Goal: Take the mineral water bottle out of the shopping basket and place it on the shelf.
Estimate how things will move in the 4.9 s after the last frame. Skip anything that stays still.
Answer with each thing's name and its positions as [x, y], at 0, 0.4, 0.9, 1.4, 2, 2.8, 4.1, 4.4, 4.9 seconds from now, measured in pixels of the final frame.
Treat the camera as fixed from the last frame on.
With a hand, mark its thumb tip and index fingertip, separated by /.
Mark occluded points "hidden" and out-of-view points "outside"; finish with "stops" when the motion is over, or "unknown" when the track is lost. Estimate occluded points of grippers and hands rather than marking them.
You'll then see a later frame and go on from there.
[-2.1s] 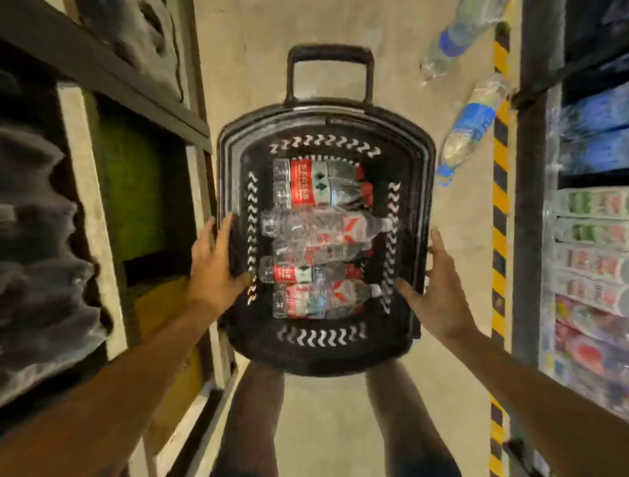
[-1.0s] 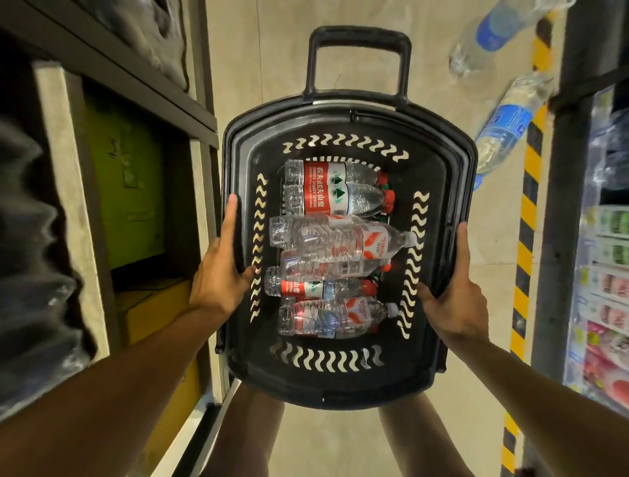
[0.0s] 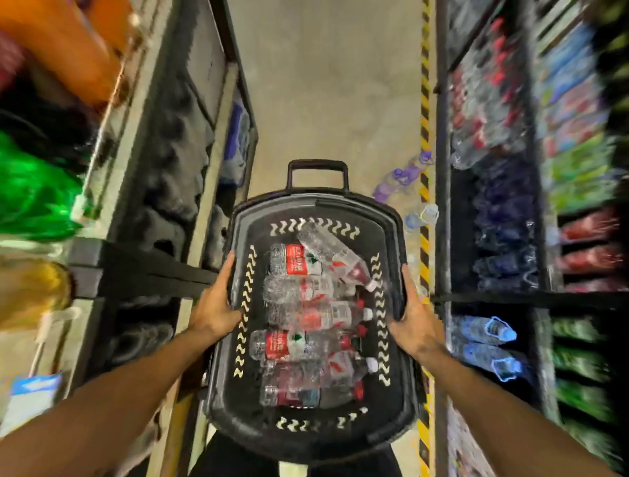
black plastic shopping basket: [314, 327] [332, 170] [355, 31] outside outside outside outside stops
white-capped water bottle: [336, 255] [355, 128] [371, 12] outside outside outside outside stops
white-capped water bottle: [319, 373] [320, 236] [346, 107] [338, 7] outside outside outside stops
white-capped water bottle: [308, 289] [320, 166] [341, 53] outside outside outside outside stops
white-capped water bottle: [319, 315] [328, 187] [348, 66] outside outside outside outside stops
red-capped water bottle: [300, 262] [315, 137] [336, 29] outside outside outside outside stops
red-capped water bottle: [303, 344] [309, 206] [334, 82] outside outside outside outside stops
left hand: [240, 313]/[231, 251] [266, 145]/[256, 76] [291, 7]/outside outside outside outside outside outside outside
right hand: [384, 315]/[413, 266] [397, 174]/[429, 124] [410, 8]/outside outside outside outside outside outside outside

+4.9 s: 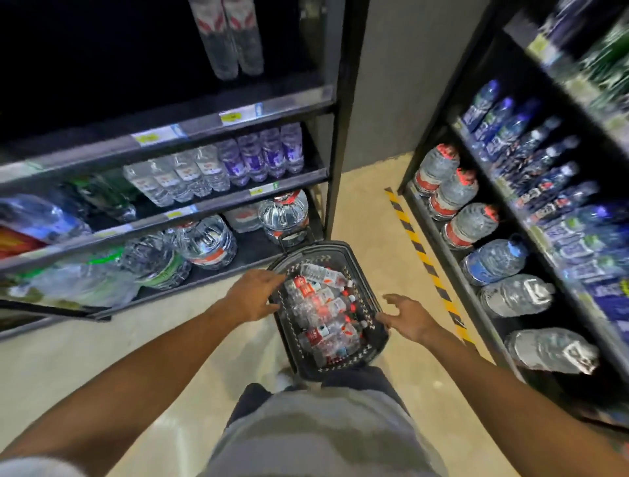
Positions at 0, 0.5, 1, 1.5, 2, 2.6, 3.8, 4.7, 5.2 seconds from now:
white-capped water bottle: [325, 275] [325, 275] [325, 275] [332, 279] [325, 282] [313, 286] [233, 148] [175, 54] [171, 39]
white-capped water bottle: [339, 341] [339, 341] [339, 341] [344, 336] [341, 341] [337, 344] [322, 167] [275, 66] [260, 48]
left hand: [281, 306]/[285, 273] [299, 279]/[309, 255] [312, 271]/[323, 259] [315, 283]/[325, 270] [314, 291]/[323, 283] [306, 296]/[312, 286] [243, 183]/[238, 153] [194, 101]/[176, 63] [195, 86]/[172, 46]
right hand: [375, 317]/[384, 302] [379, 317]/[388, 316] [346, 325]/[350, 323] [327, 333]/[333, 330] [335, 329]/[349, 341] [331, 330]/[333, 341] [301, 208]/[314, 178] [249, 95]/[276, 63] [244, 78]/[264, 48]

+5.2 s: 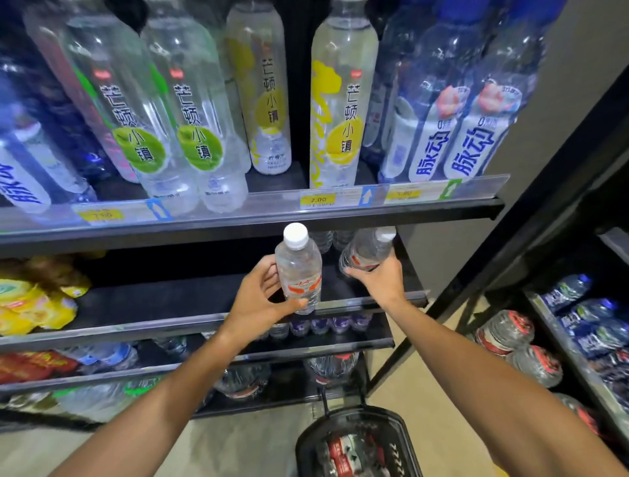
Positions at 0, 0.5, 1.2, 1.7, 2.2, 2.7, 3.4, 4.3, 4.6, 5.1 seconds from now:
white-capped water bottle: [299, 270] [299, 272] [321, 259] [315, 254] [319, 251] [322, 240] stops
white-capped water bottle: [366, 251] [354, 251] [354, 251] [353, 253] [353, 250] [350, 238] stops
white-capped water bottle: outside outside outside outside outside outside outside outside outside [370, 467]
left hand: [305, 303]/[293, 264] [308, 302]/[291, 262] [327, 281]/[316, 252] [320, 276]/[304, 246] [319, 275]/[307, 255] [321, 275]/[301, 245] [365, 473]/[374, 423] outside outside/[364, 472] outside/[353, 473]
right hand: [343, 274]/[368, 249] [345, 270]/[358, 260] [353, 272]/[361, 264] [352, 274]/[359, 265] [348, 266]/[360, 263] [345, 276]/[367, 253] outside/[426, 471] outside outside outside

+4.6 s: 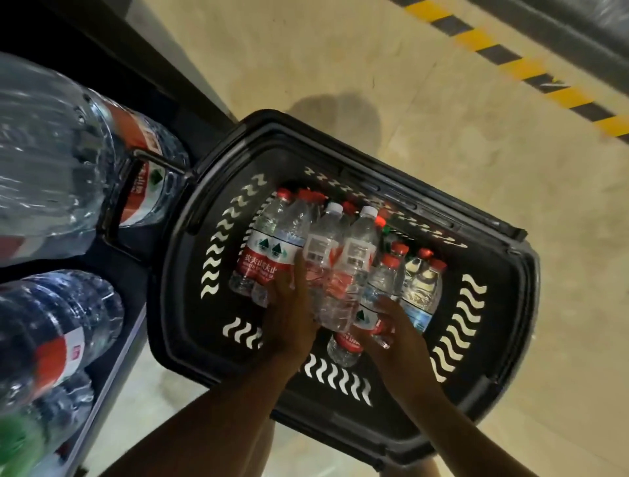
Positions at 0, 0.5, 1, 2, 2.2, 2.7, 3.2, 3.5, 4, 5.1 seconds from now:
white-capped water bottle: [319, 254] [277, 262] [245, 262] [165, 345] hidden hidden hidden hidden hidden hidden
white-capped water bottle: [350, 269] [334, 262] [332, 270] [395, 358] hidden hidden hidden hidden hidden hidden
left hand: [324, 317]/[299, 251] [272, 325]/[275, 283] [254, 319]/[261, 289] [188, 435]/[191, 369] unknown
right hand: [353, 329]/[371, 298] [326, 279]/[373, 258] [309, 272]/[351, 269] [325, 422]/[352, 323] unknown

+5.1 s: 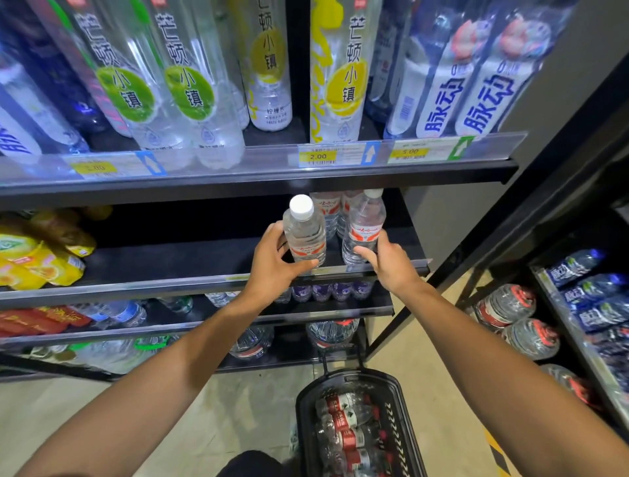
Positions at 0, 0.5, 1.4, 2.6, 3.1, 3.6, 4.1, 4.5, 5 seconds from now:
white-capped water bottle: [305, 233] [322, 229] [326, 228] hidden hidden hidden hidden hidden hidden
red-capped water bottle: hidden hidden hidden outside outside outside [364, 476] [362, 473] [389, 474]
left hand: [317, 263]/[302, 223] [330, 258]/[312, 227] [324, 260]/[319, 239] [379, 447]/[390, 421] [341, 437]/[353, 426] [344, 418]/[353, 406] [347, 431]/[348, 409] [348, 437]/[347, 417] [365, 444]/[360, 426]
right hand: [358, 247]/[372, 237] [357, 248]/[371, 239] [353, 253]/[373, 226] outside outside outside [352, 475]/outside [350, 471]/[357, 472] [374, 473]/[382, 470]

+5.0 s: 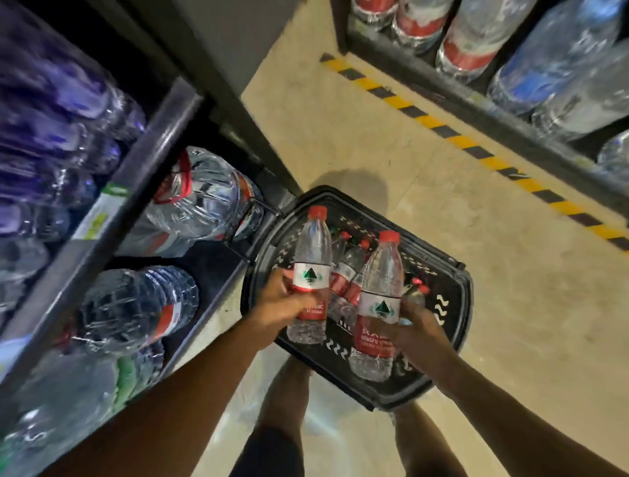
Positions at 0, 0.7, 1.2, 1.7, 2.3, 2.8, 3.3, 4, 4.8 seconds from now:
red-capped water bottle: [378, 306] hidden hidden hidden hidden hidden hidden outside outside

